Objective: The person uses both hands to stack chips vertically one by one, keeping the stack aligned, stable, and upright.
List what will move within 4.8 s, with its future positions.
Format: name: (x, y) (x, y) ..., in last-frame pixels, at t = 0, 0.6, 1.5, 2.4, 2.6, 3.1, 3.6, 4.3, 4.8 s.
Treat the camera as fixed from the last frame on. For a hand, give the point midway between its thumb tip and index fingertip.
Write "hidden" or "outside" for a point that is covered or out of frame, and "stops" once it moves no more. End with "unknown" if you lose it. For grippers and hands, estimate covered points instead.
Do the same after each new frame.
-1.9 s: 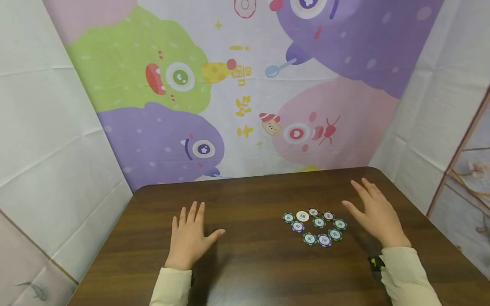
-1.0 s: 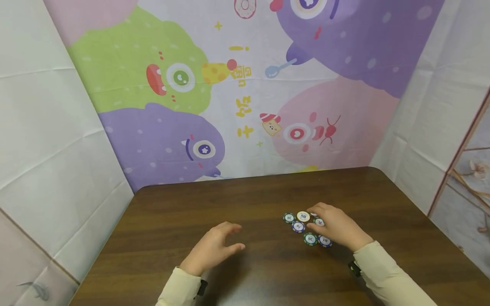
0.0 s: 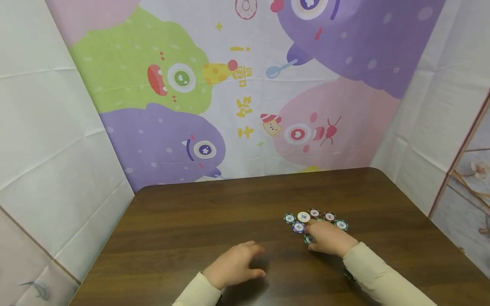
green poker chip: (309, 240) (309, 241) (296, 253) (280, 271) (277, 274) (275, 276) stops
left hand: (262, 258) (266, 261) (273, 265) (271, 269) (271, 270) stops
right hand: (303, 239) (305, 239) (295, 250) (277, 269) (275, 271) (273, 273) (274, 269) (294, 245) (307, 232)

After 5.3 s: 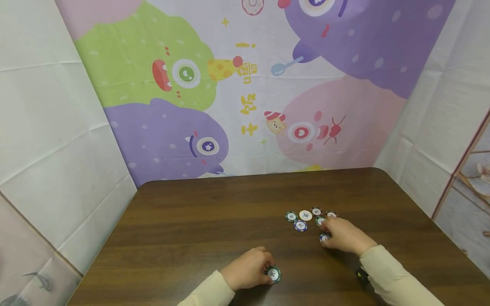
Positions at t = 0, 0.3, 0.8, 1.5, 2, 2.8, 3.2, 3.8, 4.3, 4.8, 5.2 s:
purple poker chip: (325, 239) (325, 239) (325, 241) (315, 242) (302, 247) (285, 264) (281, 269) (276, 272) stops
right hand: (316, 235) (319, 238) (322, 240) (311, 239) (297, 244) (283, 259) (280, 266) (273, 270) (271, 270) (271, 268) (277, 249)

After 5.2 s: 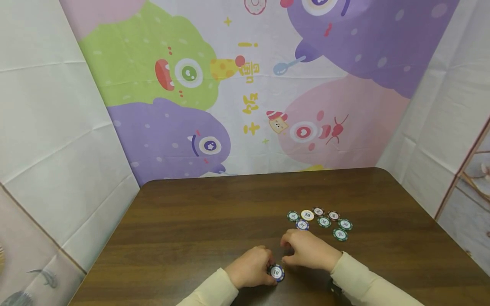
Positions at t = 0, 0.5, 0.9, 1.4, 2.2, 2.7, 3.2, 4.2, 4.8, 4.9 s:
purple poker chip: (302, 225) (302, 225) (302, 225) (300, 225) (300, 225) (301, 225) (301, 229) (285, 260) (280, 272) (280, 272)
right hand: (278, 248) (290, 224) (293, 223) (296, 227) (296, 225) (299, 224) (299, 227) (283, 256) (279, 268) (278, 268)

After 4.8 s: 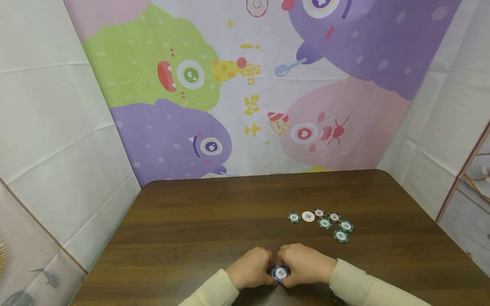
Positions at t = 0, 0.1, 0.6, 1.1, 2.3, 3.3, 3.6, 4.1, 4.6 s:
right hand: (279, 269) (279, 269) (276, 270) (274, 270) (286, 221) (289, 214) (289, 215) (291, 215) (286, 218)

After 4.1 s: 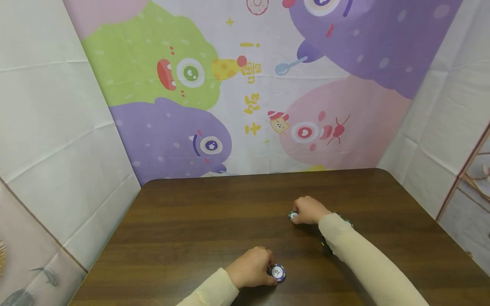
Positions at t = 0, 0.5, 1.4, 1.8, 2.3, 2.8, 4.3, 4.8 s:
green poker chip: (294, 216) (290, 220) (283, 250) (280, 263) (277, 268) stops
right hand: (291, 214) (286, 218) (279, 246) (276, 258) (273, 264) (273, 264) (277, 244) (288, 219)

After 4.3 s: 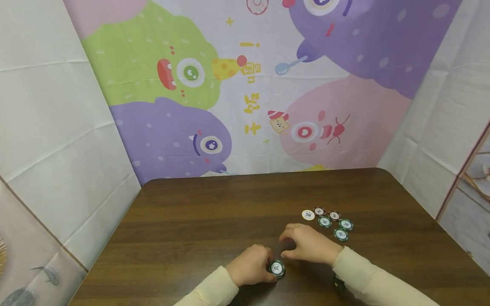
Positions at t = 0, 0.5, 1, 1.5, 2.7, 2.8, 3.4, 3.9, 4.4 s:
cream 50 poker chip: (308, 215) (308, 215) (308, 215) (305, 214) (306, 217) (305, 217) (295, 224) (285, 247) (282, 262)
right hand: (277, 243) (288, 219) (295, 211) (299, 212) (302, 216) (302, 217) (291, 222) (280, 243) (278, 259)

